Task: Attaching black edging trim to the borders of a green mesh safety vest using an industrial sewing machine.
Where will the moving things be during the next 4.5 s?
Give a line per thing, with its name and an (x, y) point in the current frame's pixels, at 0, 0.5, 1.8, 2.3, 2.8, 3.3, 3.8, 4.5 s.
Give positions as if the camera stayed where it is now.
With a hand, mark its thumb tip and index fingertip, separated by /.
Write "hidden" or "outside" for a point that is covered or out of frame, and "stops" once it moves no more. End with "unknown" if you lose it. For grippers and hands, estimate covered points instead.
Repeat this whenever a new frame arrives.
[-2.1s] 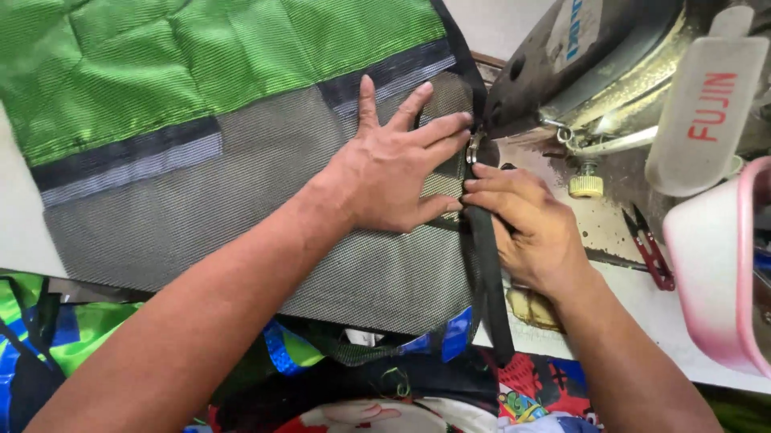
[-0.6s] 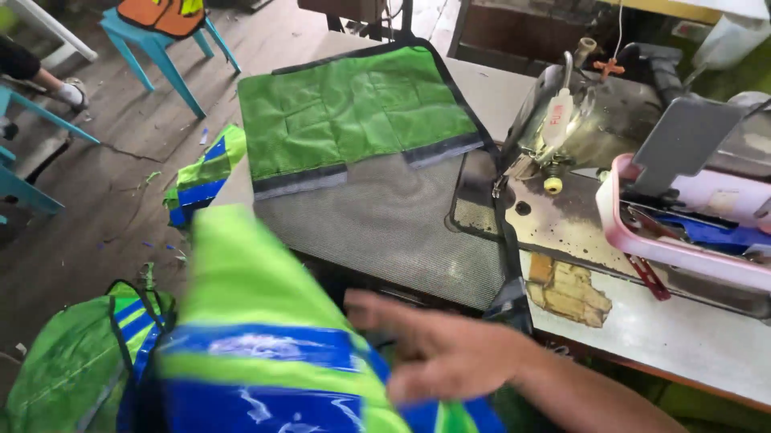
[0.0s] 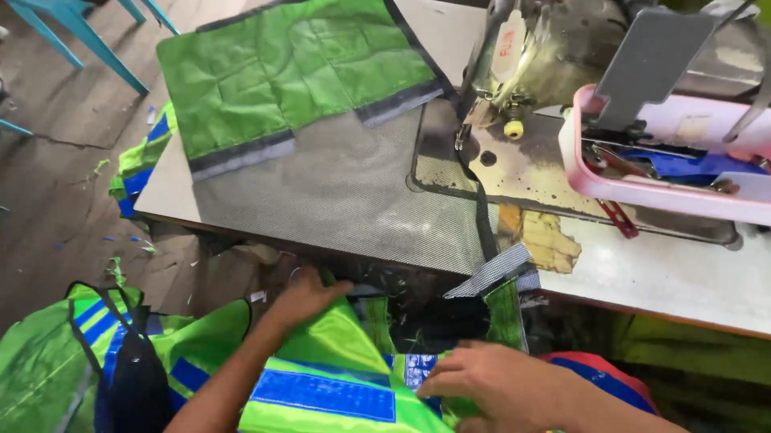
green mesh safety vest with blue reflective stripes: (331, 223) (333, 214) (348, 166) (325, 159) (319, 171) (321, 163) (326, 157) (326, 165)
black edging trim strip: (481, 204) (481, 204) (481, 204) (475, 182) (477, 177) (465, 177) (460, 175) (476, 175)
left hand: (349, 285)/(318, 295) (316, 293)/(315, 298) (501, 228)/(511, 229) (456, 192)/(471, 161) (457, 205)/(457, 164) (447, 193)/(451, 159) (441, 190)/(450, 159) (451, 184)/(454, 154)
right hand: (447, 425)/(413, 392) (513, 321)/(525, 323) (537, 259)/(532, 242) (483, 148)/(481, 147) (476, 160)/(472, 159) (461, 172)/(458, 166) (461, 170)/(457, 167) (482, 148)/(479, 150)

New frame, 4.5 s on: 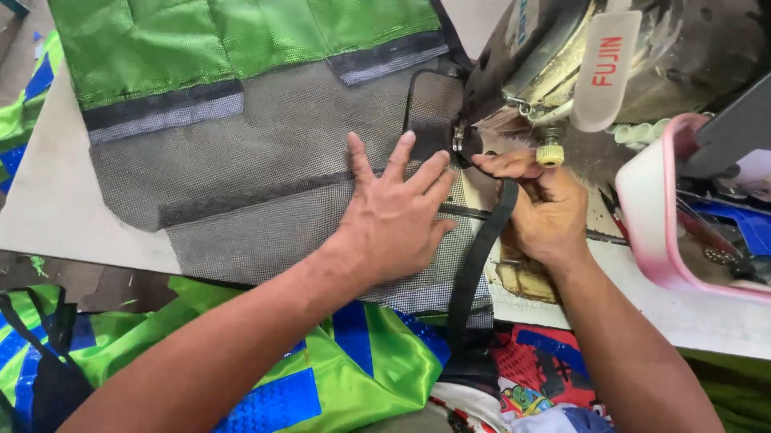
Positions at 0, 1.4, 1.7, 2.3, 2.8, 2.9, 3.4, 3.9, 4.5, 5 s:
green mesh safety vest with blue reflective stripes: (277, 186) (288, 174) (280, 186) (280, 174) (282, 148) (283, 149) (286, 176) (290, 180) (290, 161) (283, 184)
black edging trim strip: (492, 229) (472, 227) (514, 230) (473, 239) (468, 224) (482, 226) (520, 230) (484, 240) (474, 231) (509, 237)
left hand: (448, 217)/(452, 170) (415, 206)/(450, 165) (446, 241)/(450, 175) (434, 235)/(448, 170) (433, 208)/(452, 146) (433, 203)/(452, 142) (429, 251)/(446, 194) (429, 247)/(452, 191) (431, 231)/(452, 175) (440, 245)/(452, 196)
right hand: (494, 175)/(489, 176) (484, 196)/(473, 191) (500, 186)/(493, 181) (461, 222)/(455, 212) (470, 197)/(453, 192) (474, 191)/(462, 185) (496, 195)/(495, 184) (473, 217)/(463, 214) (469, 201)/(457, 197) (488, 203)/(482, 202)

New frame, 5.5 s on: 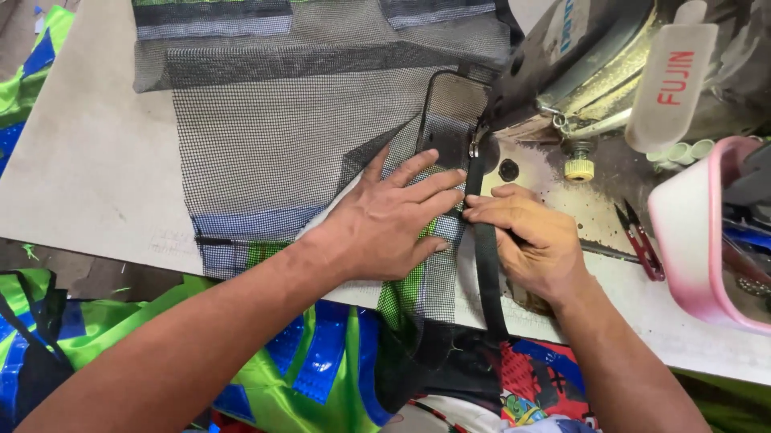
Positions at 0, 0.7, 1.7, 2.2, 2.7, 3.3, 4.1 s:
green mesh safety vest with blue reflective stripes: (295, 174) (291, 169) (273, 342) (264, 320) (316, 351) (341, 149) (332, 138)
black edging trim strip: (485, 247) (485, 247) (481, 243) (481, 243) (481, 243) (481, 243) (510, 238)
left hand: (440, 246)/(461, 195) (456, 220)/(462, 177) (109, 75)/(112, 54) outside unknown
right hand: (479, 225)/(470, 221) (488, 241)/(467, 234) outside/(304, 407) outside outside outside/(409, 412) (526, 201)/(511, 194)

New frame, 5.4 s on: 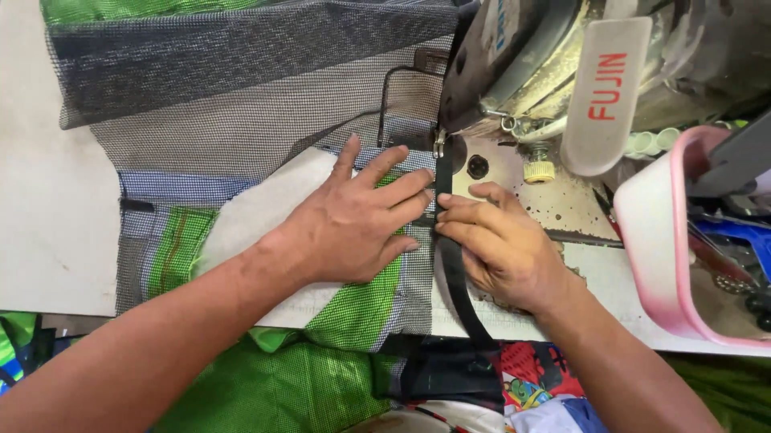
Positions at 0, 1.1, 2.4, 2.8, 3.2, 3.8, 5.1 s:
green mesh safety vest with blue reflective stripes: (265, 168) (251, 174) (266, 225) (289, 290) (295, 283) (307, 273) (281, 318)
black edging trim strip: (452, 253) (495, 234) (472, 244) (446, 250) (446, 246) (466, 249) (464, 253)
left hand: (412, 247)/(426, 198) (420, 227)/(431, 181) (415, 242)/(423, 192) (408, 239)/(424, 187) (414, 223)/(427, 171) (416, 199)/(427, 155) (357, 248)/(388, 199)
right hand: (453, 239)/(443, 228) (474, 200)/(465, 199) (455, 218)/(453, 214) (436, 239)/(433, 230) (436, 223)/(432, 219) (472, 231)/(444, 219) (392, 390)/(336, 402)

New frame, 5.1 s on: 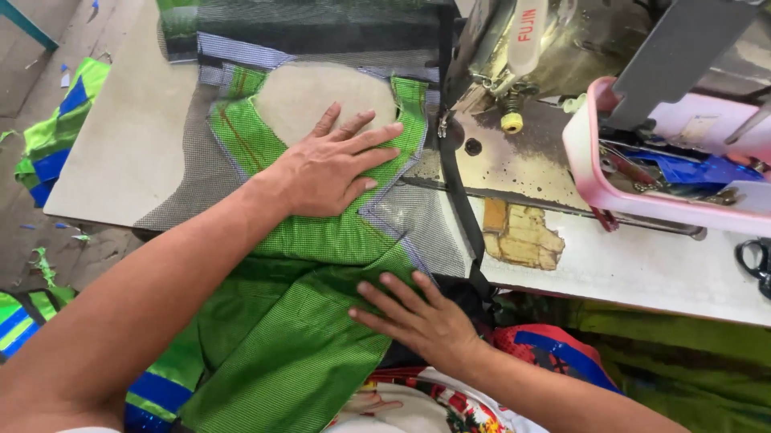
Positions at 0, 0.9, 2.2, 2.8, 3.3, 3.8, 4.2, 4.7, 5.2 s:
green mesh safety vest with blue reflective stripes: (313, 235) (325, 243) (306, 182) (306, 175) (307, 167) (308, 173) (306, 166) (306, 160) (300, 163)
black edging trim strip: (459, 198) (459, 198) (456, 190) (446, 190) (451, 191) (448, 193) (444, 189) (482, 176) (452, 194)
left hand: (375, 183)/(399, 148) (408, 166)/(427, 160) (418, 177)/(426, 143) (418, 173)/(429, 139) (423, 162)/(431, 130) (424, 182)/(429, 139) (423, 174)/(432, 131) (424, 165)/(429, 131) (423, 184)/(433, 141)
right hand: (397, 309)/(352, 307) (483, 274)/(458, 265) (449, 164)/(441, 166) (443, 170)/(433, 170) (455, 160)/(444, 159) (443, 172)/(437, 169) (441, 162)/(434, 161) (472, 147)/(465, 146) (450, 172)/(444, 171)

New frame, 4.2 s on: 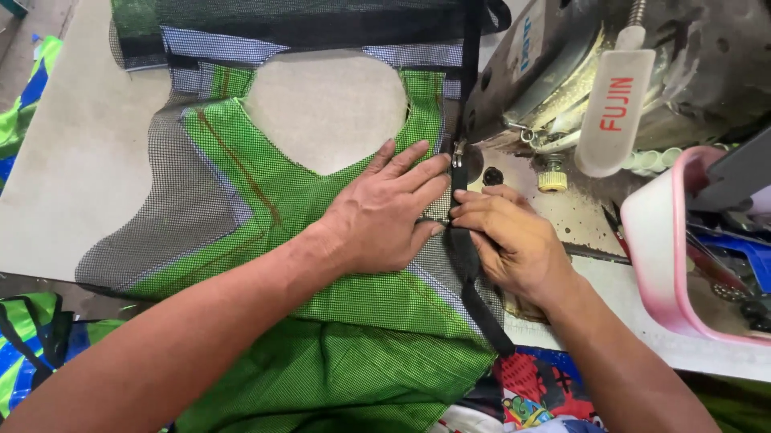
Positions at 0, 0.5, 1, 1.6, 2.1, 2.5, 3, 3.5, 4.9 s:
green mesh safety vest with blue reflective stripes: (295, 216) (295, 212) (287, 216) (258, 195) (258, 208) (253, 206) (257, 194) (251, 201) (260, 197)
black edging trim strip: (460, 247) (507, 237) (470, 255) (454, 255) (478, 250) (471, 253) (483, 257) (511, 257) (508, 239)
right hand: (459, 227)/(452, 224) (500, 212)/(491, 209) (471, 243)/(463, 236) (458, 248)/(453, 241) (472, 238)/(463, 238) (462, 244)/(449, 239) (476, 237)/(470, 233) (514, 285)/(510, 248) (473, 204)/(481, 192)

